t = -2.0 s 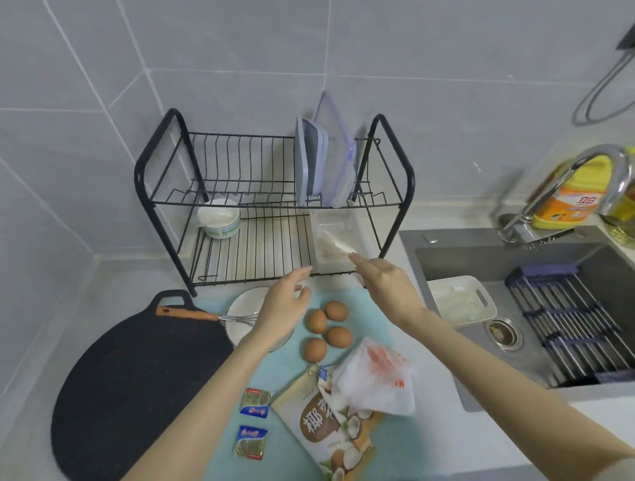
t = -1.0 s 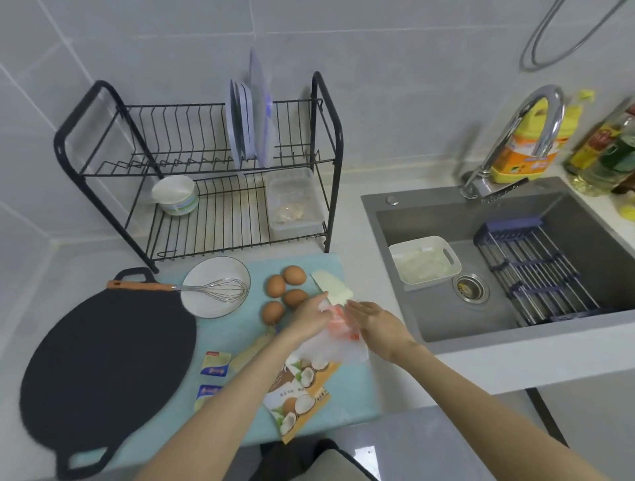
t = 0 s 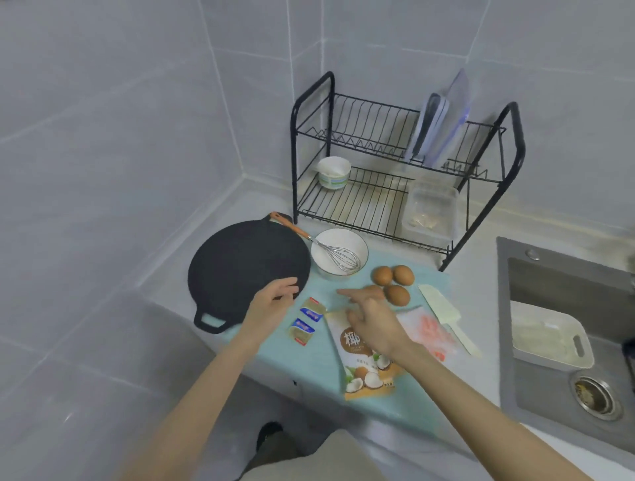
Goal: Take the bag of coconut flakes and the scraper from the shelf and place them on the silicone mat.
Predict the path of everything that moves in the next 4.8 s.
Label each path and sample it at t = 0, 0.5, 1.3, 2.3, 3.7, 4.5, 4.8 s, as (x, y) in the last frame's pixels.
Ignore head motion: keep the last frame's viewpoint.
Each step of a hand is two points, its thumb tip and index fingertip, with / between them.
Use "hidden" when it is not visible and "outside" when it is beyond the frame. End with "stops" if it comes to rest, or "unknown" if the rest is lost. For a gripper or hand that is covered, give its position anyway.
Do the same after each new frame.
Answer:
brown egg: (382, 276) (382, 276) (382, 276) (382, 276) (384, 275) (378, 259) (378, 260)
brown egg: (403, 275) (403, 275) (403, 275) (403, 275) (400, 273) (394, 264) (393, 264)
white bowl: (339, 253) (339, 253) (339, 253) (332, 243) stops
whisk with wooden handle: (316, 241) (316, 241) (316, 241) (313, 229) stops
left hand: (287, 296)/(297, 280) (215, 302)/(225, 286) (245, 296)/(258, 281) (273, 283)/(280, 267) (384, 270)/(383, 260) (372, 255)/(375, 247) (378, 261)/(379, 249)
right hand: (351, 311)/(339, 289) (271, 313)/(272, 292) (295, 292)/(308, 279) (321, 267)/(321, 267) (399, 275)/(404, 265) (390, 266)/(396, 256) (387, 267)/(395, 256)

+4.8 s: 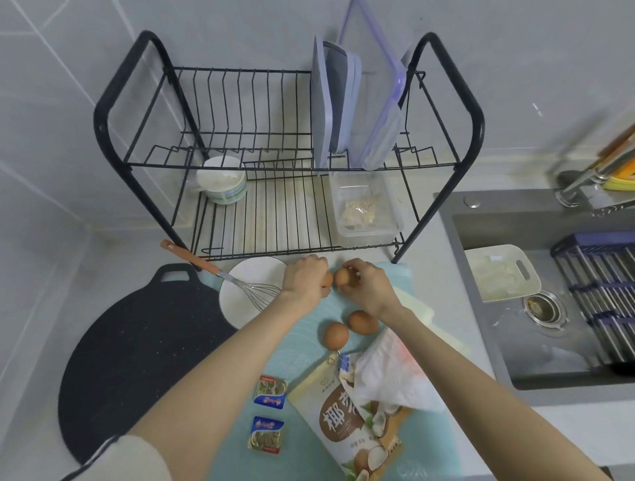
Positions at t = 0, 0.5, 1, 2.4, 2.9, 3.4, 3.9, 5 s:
brown egg: (335, 335) (335, 335) (338, 333) (331, 302) (331, 303) (323, 303) stops
brown egg: (362, 322) (362, 322) (360, 322) (350, 301) stops
small butter packet: (271, 392) (271, 392) (271, 392) (271, 392) (271, 392) (271, 392) (271, 392) (245, 418)
small butter packet: (266, 435) (266, 435) (266, 435) (266, 435) (266, 435) (266, 435) (266, 435) (242, 455)
left hand: (327, 286)/(322, 267) (332, 286)/(329, 260) (343, 338)/(344, 317) (326, 311)/(323, 287) (329, 310)/(326, 287) (279, 381)/(282, 356) (248, 456)/(249, 413) (234, 477)/(228, 431)
right hand: (341, 288)/(344, 267) (348, 287)/(349, 261) (363, 327)/(360, 310) (347, 309)/(367, 295) (355, 311)/(365, 296) (323, 375)/(324, 360) (283, 432)/(278, 404) (248, 428)/(238, 400)

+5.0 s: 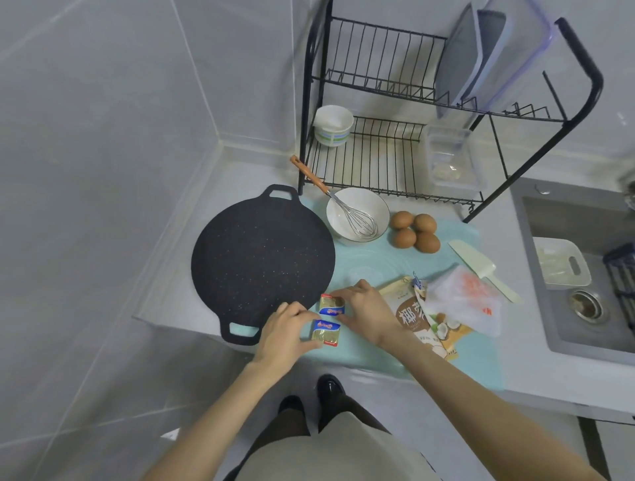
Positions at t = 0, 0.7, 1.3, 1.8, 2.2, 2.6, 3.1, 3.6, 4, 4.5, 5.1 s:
white plastic bag with red print: (464, 300) (464, 300) (464, 300) (467, 295) (476, 298) (481, 305) (539, 346) (543, 361) (561, 348) stops
flat bag of coconut flakes: (412, 316) (412, 316) (412, 316) (412, 316) (412, 316) (412, 316) (412, 316) (412, 316) (411, 326) (406, 327) (385, 295)
clipped bag of coconut flakes: (444, 326) (444, 326) (444, 326) (444, 326) (444, 326) (444, 326) (444, 326) (444, 326) (443, 313) (440, 311) (448, 307)
left hand: (325, 339)/(321, 309) (332, 344)/(320, 313) (399, 305)/(406, 289) (444, 283)/(425, 277) (457, 298)/(441, 282) (451, 294)/(436, 287) (492, 320)/(488, 316) (469, 300)/(472, 292) (390, 304)/(367, 287) (410, 322)/(404, 319) (378, 282)/(370, 273)
right hand: (336, 311)/(328, 291) (349, 311)/(345, 291) (454, 324)/(457, 287) (459, 326)/(455, 284) (485, 300)/(469, 286) (486, 292)/(485, 289) (526, 312)/(538, 318) (528, 318)/(519, 296) (452, 303)/(451, 278) (441, 304)/(449, 294) (460, 301)/(459, 303)

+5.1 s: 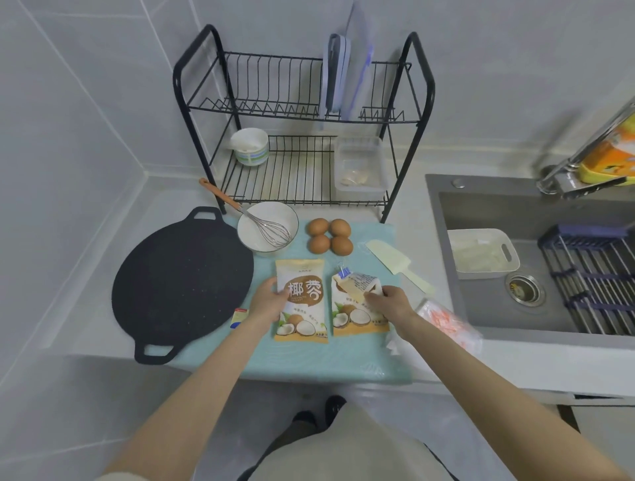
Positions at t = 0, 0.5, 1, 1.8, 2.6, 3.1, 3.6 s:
pale silicone scraper: (401, 265) (401, 265) (401, 265) (398, 265) (388, 258) stops
clipped bag of coconut flakes: (357, 304) (349, 308) (347, 310) (355, 312) (355, 312) (350, 310) (347, 322)
left hand: (287, 288)/(284, 280) (315, 296)/(308, 268) (317, 298)/(311, 272) (375, 297)/(367, 277) (363, 286)/(363, 272) (321, 308)/(310, 271) (327, 329)/(312, 281)
right hand: (368, 298)/(366, 300) (365, 305)/(371, 285) (361, 311)/(354, 289) (412, 280)/(419, 275) (403, 266)/(402, 271) (345, 297)/(347, 276) (351, 305)/(349, 290)

